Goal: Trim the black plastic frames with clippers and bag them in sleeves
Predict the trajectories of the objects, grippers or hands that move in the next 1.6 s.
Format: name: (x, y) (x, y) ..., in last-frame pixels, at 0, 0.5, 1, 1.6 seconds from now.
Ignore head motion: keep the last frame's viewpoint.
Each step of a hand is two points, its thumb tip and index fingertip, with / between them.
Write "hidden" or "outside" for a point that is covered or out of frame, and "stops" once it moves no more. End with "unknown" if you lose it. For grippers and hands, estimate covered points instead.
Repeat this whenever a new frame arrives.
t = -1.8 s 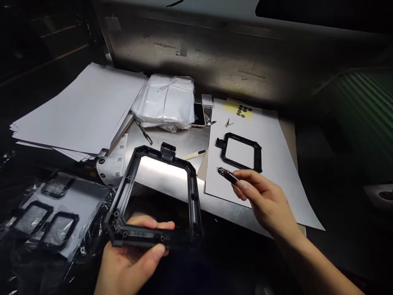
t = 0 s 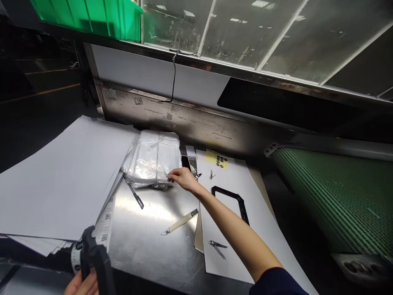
clear plastic sleeve: hidden (164, 280) outside outside
right hand: (165, 175)/(166, 178) outside/(179, 286) outside unknown

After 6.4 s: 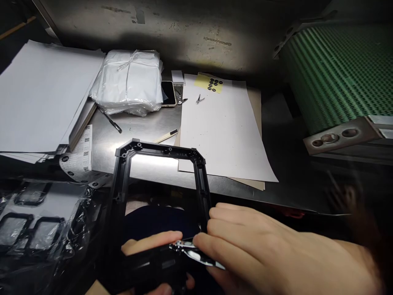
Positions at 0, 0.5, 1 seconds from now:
metal nail clippers: (196, 252) (197, 245) (194, 261)
right hand: (209, 259)/(203, 259) (224, 266)/(205, 254) (213, 274)/(208, 261)

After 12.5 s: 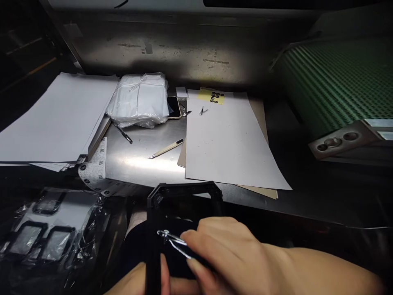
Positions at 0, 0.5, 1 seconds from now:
metal nail clippers: (176, 243) (181, 255) (222, 188)
right hand: (197, 258)/(184, 253) (194, 272)/(191, 264) (231, 189)/(216, 187)

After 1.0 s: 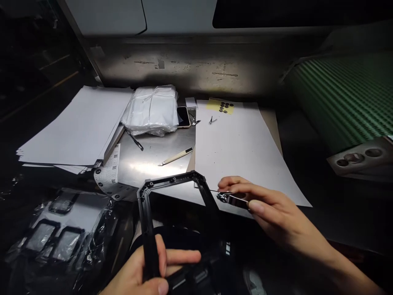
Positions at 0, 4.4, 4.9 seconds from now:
metal nail clippers: (233, 199) (201, 242) (199, 223)
right hand: (242, 200)/(227, 198) (206, 247)/(203, 252) (216, 237)/(208, 243)

